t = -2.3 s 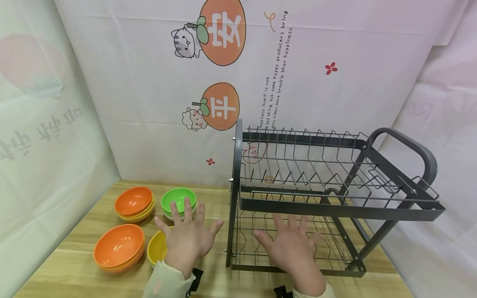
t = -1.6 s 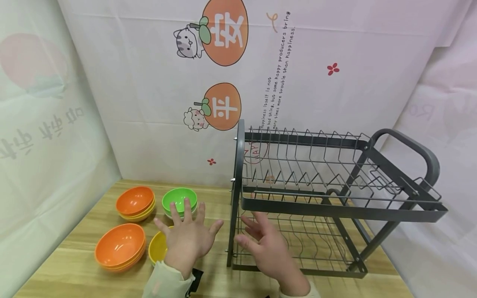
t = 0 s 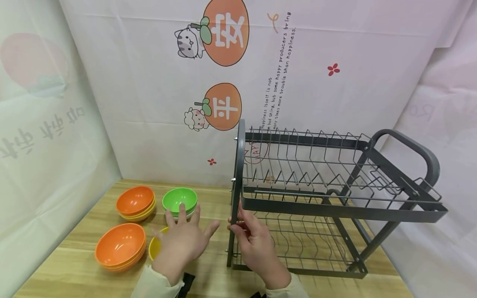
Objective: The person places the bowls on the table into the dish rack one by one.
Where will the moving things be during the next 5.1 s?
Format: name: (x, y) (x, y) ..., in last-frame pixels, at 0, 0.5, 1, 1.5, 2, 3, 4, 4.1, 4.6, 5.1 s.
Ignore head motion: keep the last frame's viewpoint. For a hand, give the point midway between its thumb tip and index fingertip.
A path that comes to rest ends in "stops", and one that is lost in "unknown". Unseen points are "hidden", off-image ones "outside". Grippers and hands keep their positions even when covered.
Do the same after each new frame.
orange plastic bowl: (120, 244) (120, 244) (120, 244) (120, 244) (120, 244) (120, 244) (124, 241) (124, 241) (128, 238) (134, 228)
left hand: (212, 212) (176, 212) (167, 232) (166, 234) (157, 232) (121, 240) (113, 243) (112, 241) (112, 236) (114, 229)

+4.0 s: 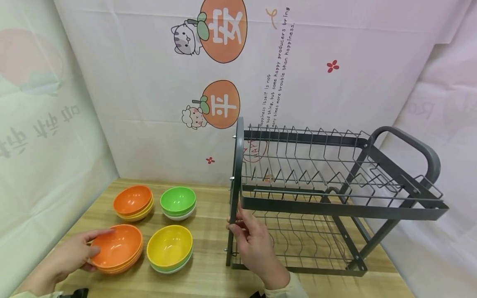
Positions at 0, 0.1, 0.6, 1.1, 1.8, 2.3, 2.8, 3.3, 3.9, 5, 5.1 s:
orange plastic bowl: (117, 245) (117, 245) (118, 243) (122, 233) (137, 227) (142, 227) (149, 226) (165, 223) (194, 236) (234, 243) (240, 244)
left hand: (110, 243) (109, 242) (109, 237) (111, 230) (125, 223) (142, 227) (153, 230) (168, 235) (194, 241) (221, 232) (220, 227)
right hand: (233, 223) (233, 222) (233, 223) (233, 221) (232, 222) (235, 214) (235, 210) (249, 217) (239, 244) (251, 242) (256, 241)

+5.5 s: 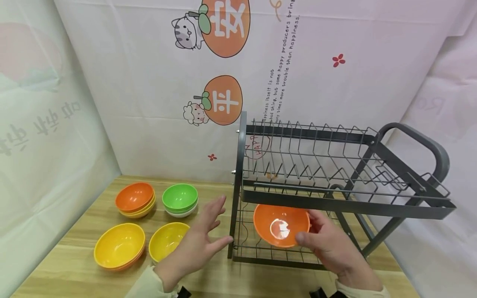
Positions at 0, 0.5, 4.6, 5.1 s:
orange plastic bowl: (281, 225) hidden hidden (254, 187)

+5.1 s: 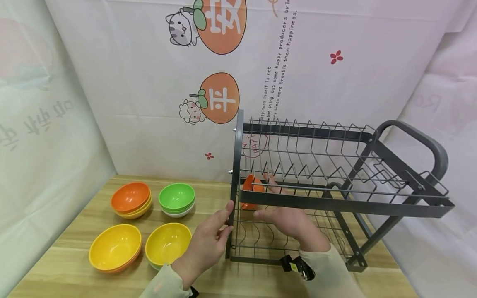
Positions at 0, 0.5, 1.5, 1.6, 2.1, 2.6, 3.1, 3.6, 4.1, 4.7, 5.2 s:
left hand: (237, 216) (236, 217) (207, 208) (206, 208) (181, 203) (124, 215) (111, 234) (113, 240) (115, 243) (111, 243) (109, 241)
right hand: (263, 192) (248, 210) (234, 213) stops

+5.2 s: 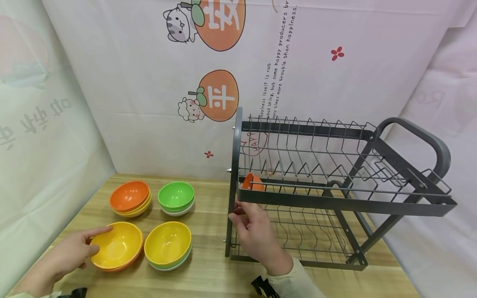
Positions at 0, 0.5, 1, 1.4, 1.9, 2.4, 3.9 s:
yellow plastic bowl: (117, 245) (116, 243) (114, 237) (113, 234) (121, 230) (145, 236) (195, 247)
left hand: (108, 240) (106, 238) (104, 233) (104, 232) (116, 225) (140, 230) (188, 240)
right hand: (234, 210) (234, 210) (234, 210) (234, 210) (234, 209) (234, 210) (238, 228)

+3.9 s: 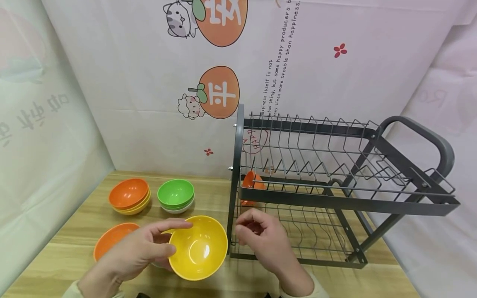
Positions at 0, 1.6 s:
yellow plastic bowl: (198, 248) (238, 244)
left hand: (189, 238) (218, 230)
right hand: (239, 227) (255, 235)

